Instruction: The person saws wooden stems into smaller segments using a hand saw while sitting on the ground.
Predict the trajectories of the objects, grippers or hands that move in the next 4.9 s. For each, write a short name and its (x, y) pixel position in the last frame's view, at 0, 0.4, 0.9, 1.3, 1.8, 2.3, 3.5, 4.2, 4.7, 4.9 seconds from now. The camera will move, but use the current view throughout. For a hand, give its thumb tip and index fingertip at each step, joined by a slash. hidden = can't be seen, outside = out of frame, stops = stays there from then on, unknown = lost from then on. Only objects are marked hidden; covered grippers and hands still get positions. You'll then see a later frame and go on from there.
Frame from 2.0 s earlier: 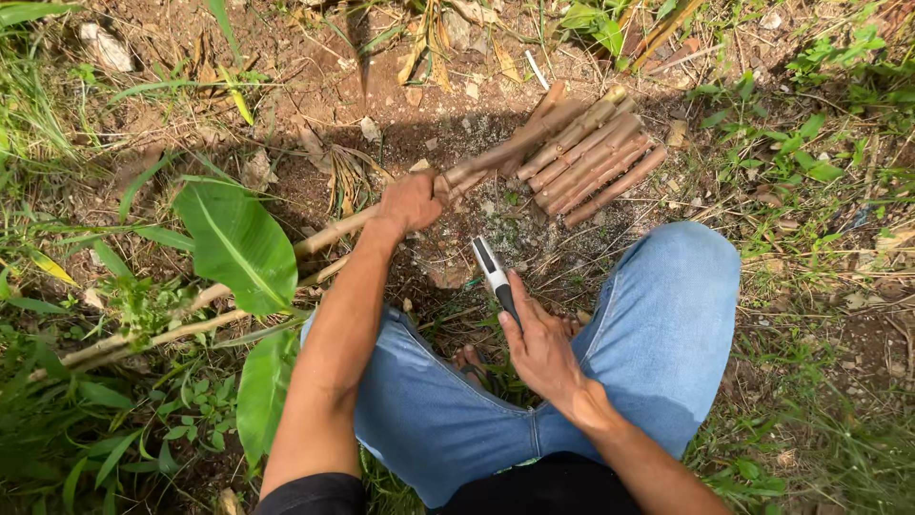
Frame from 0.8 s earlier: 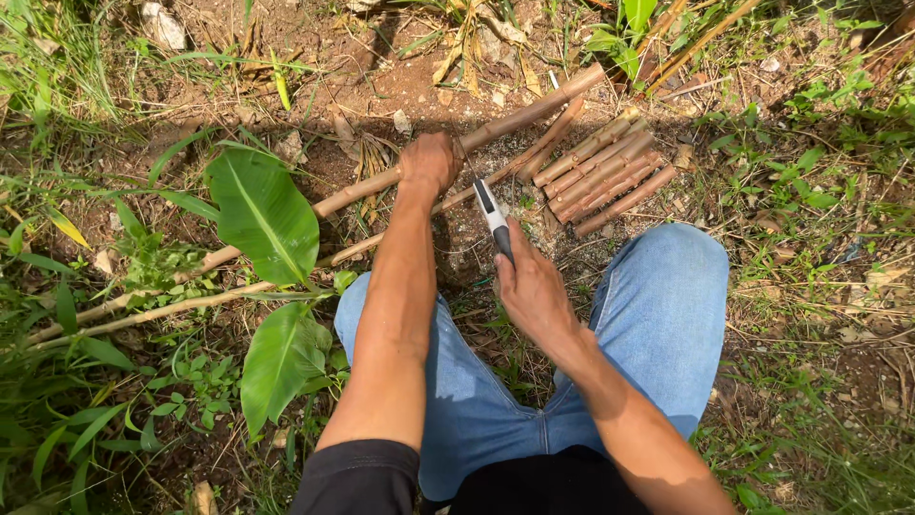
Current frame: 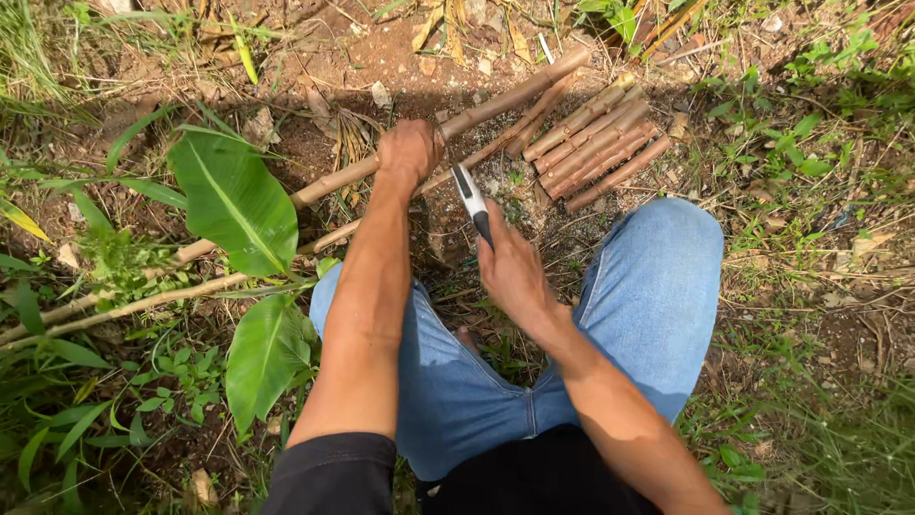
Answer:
folding hand saw with white and black handle: (467, 190) (471, 178) (467, 173) (477, 194) (466, 174) (468, 182) (464, 174) (479, 208) (495, 218) (547, 184)
long thick wooden stem: (322, 187) (316, 190) (314, 187) (315, 189) (312, 192) (313, 193) (311, 203) (309, 199) (299, 196) (293, 202)
left hand: (429, 144)/(425, 151) (427, 141)/(428, 153) (428, 148)/(426, 152) (423, 156)/(419, 164) (431, 151)/(422, 161) (422, 156)/(420, 162) (421, 166)/(423, 171) (420, 164)/(419, 168) (415, 155)/(412, 150) (419, 157)/(412, 141)
right hand: (480, 242)/(489, 202) (488, 233)/(494, 195) (482, 222)/(488, 186) (494, 249)/(497, 210) (482, 228)/(487, 192) (480, 235)/(486, 207) (476, 225)/(483, 196) (487, 257)/(493, 235) (504, 271)/(509, 259) (520, 235)/(527, 225)

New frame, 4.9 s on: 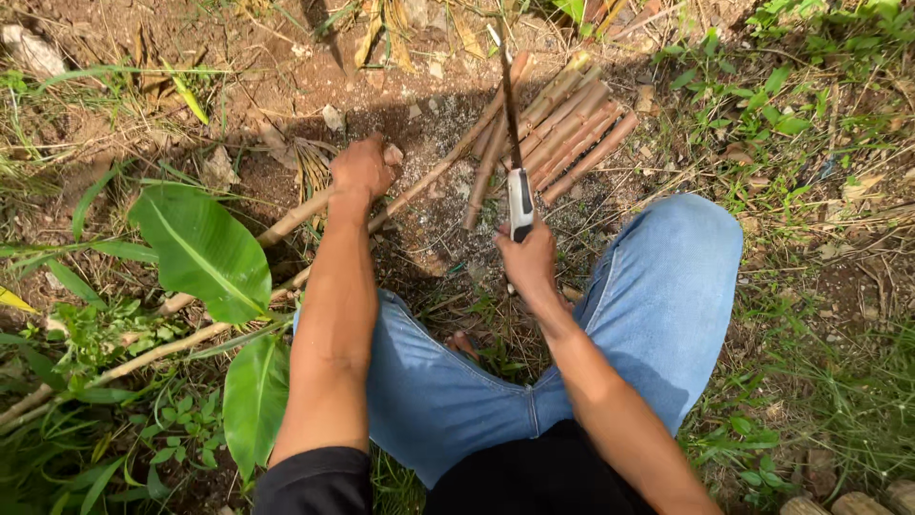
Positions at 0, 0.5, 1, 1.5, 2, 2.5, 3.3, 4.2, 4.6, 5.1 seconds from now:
folding hand saw with white and black handle: (518, 183) (498, 137) (535, 145) (534, 140) (541, 152) (508, 158) (482, 243) (466, 251) (463, 254) (460, 257)
long thick wooden stem: (269, 237) (272, 234) (298, 227) (312, 236) (312, 237) (318, 238) (284, 257) stops
short brown stem segment: (485, 175) (487, 188) (488, 159) (504, 143) (504, 141) (484, 157) stops
left hand: (388, 171)/(378, 155) (396, 164)/(387, 151) (486, 103)/(476, 100) (491, 149)/(485, 136) (477, 143)/(484, 131) (466, 161)/(462, 122) (398, 190)/(401, 171) (397, 178)/(408, 177) (402, 175)/(411, 188) (403, 169)/(402, 186)
right hand: (498, 239)/(504, 228) (481, 176)/(496, 170) (474, 176)/(489, 176) (478, 163)/(487, 169) (483, 162)/(493, 167) (490, 207)/(502, 198) (508, 295)/(508, 254) (496, 303)/(493, 260) (492, 304)/(491, 262) (487, 310)/(486, 266)

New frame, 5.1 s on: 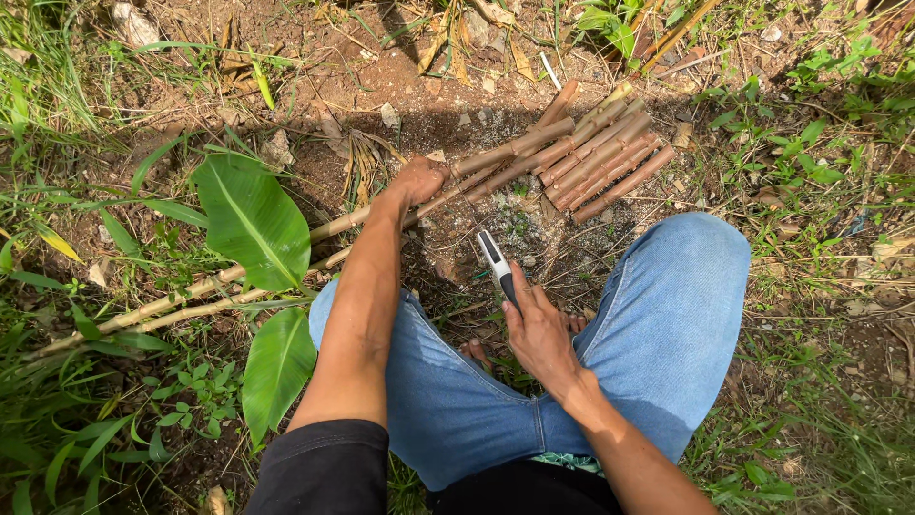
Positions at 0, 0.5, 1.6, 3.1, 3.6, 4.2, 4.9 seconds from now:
folding hand saw with white and black handle: (490, 250) (479, 234) (475, 188) (473, 201) (480, 227) (476, 222) (465, 192)
left hand: (441, 171)/(438, 188) (442, 181)/(439, 194) (440, 162)/(442, 169) (433, 170)/(431, 173) stops
right hand: (510, 305)/(513, 262) (498, 285)/(501, 245) (492, 244)/(498, 200) (491, 257)/(496, 213) (500, 283)/(504, 233) (496, 274)/(502, 232) (478, 242)/(485, 205)

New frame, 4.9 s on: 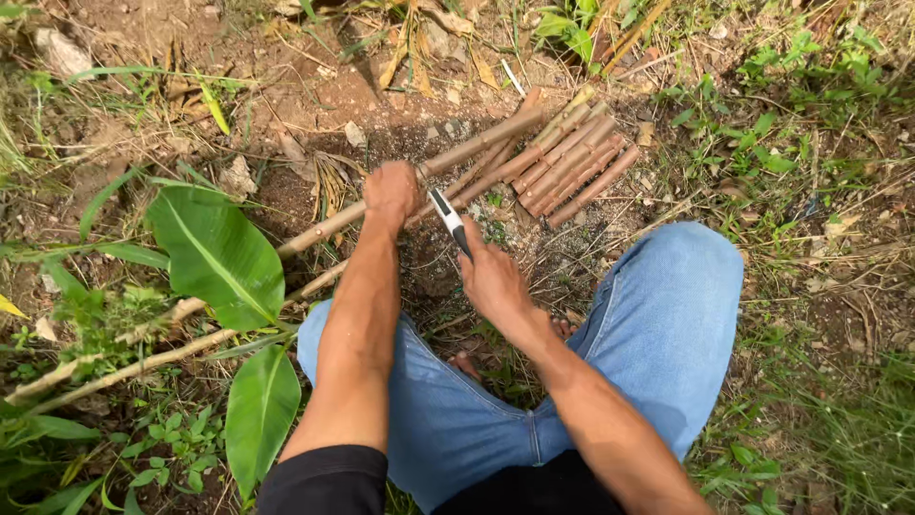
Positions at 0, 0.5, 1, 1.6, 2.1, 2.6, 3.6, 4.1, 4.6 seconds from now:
folding hand saw with white and black handle: (445, 210) (452, 219) (472, 228) (491, 170) (507, 147) (535, 185) outside hidden hidden
long thick wooden stem: (295, 245) (293, 248) (281, 244) (287, 247) (280, 231) (277, 232) (334, 184) (343, 233) (303, 265)
short brown stem segment: hidden hidden (486, 169) (508, 149) (494, 195) (511, 201) stops
left hand: (407, 192)/(406, 193) (411, 196)/(409, 197) (400, 184)/(399, 188) (409, 183)/(410, 159) (398, 154)/(389, 137) (397, 160)/(386, 149) (385, 166)/(370, 147) (483, 155)/(478, 124) (420, 194)/(421, 175)
right hand: (464, 261)/(466, 221) (471, 271)/(476, 232) (483, 289)/(492, 255) (491, 208)/(500, 197) (522, 194)/(511, 174) (531, 232)/(525, 216) (857, 154)/(881, 148) unknown

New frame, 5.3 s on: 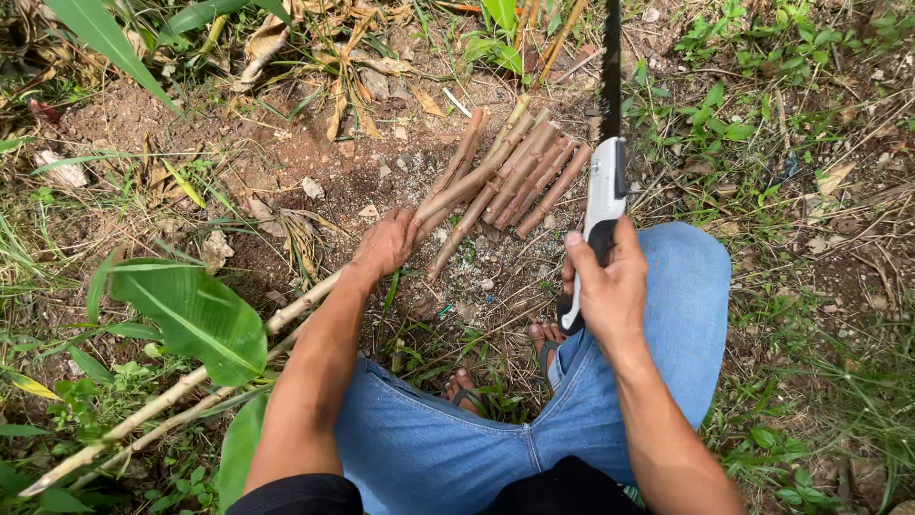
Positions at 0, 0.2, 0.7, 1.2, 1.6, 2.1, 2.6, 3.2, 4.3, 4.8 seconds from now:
folding hand saw with white and black handle: (608, 169) (540, 203) (475, 260) (462, 285) (445, 246) (405, 181) (423, 162) (427, 226) (435, 291) (429, 286)
long thick wooden stem: (283, 318) (300, 326) (286, 320) (285, 325) (294, 315) (307, 294) (281, 321) (283, 323) (275, 314) (271, 304)
left hand: (422, 225)/(417, 218) (416, 220)/(415, 208) (416, 231)/(413, 217) (411, 226)/(398, 208) (412, 226)/(398, 207) (373, 252)/(370, 228) (367, 266)/(368, 245) (378, 244)/(374, 252) (380, 233)/(365, 249) (381, 239)/(364, 251)
right hand: (571, 237)/(581, 231) (528, 265)/(540, 242) (486, 308)/(495, 271) (481, 329)/(483, 291) (450, 297)/(459, 276) (424, 220)/(427, 199) (429, 207)/(436, 187) (436, 270)/(443, 249) (453, 327)/(457, 299) (445, 328)/(452, 302)

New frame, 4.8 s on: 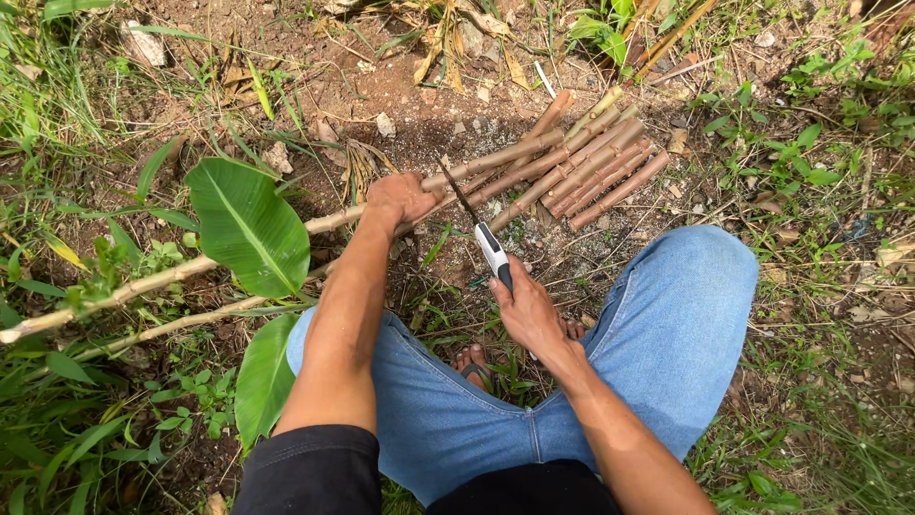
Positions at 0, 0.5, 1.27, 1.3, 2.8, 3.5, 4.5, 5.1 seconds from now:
folding hand saw with white and black handle: (488, 242) (483, 236) (483, 235) (478, 225) (477, 235) (469, 233) stops
long thick wooden stem: (317, 225) (304, 220) (302, 213) (304, 214) (302, 223) (312, 225) (312, 232) (315, 236)
left hand: (440, 189)/(417, 198) (407, 193)/(407, 205) (402, 188)/(409, 202) (402, 188)/(408, 202) (415, 178)/(415, 190) (399, 187)/(396, 193) (401, 195)/(397, 202) (404, 192)/(403, 202)
right hand: (495, 285)/(503, 264) (493, 279)/(501, 262) (495, 278)/(498, 277) (487, 269)/(493, 264) (492, 286)/(495, 281) (476, 285)/(487, 276) (474, 284)/(482, 270) (472, 278)/(485, 259)

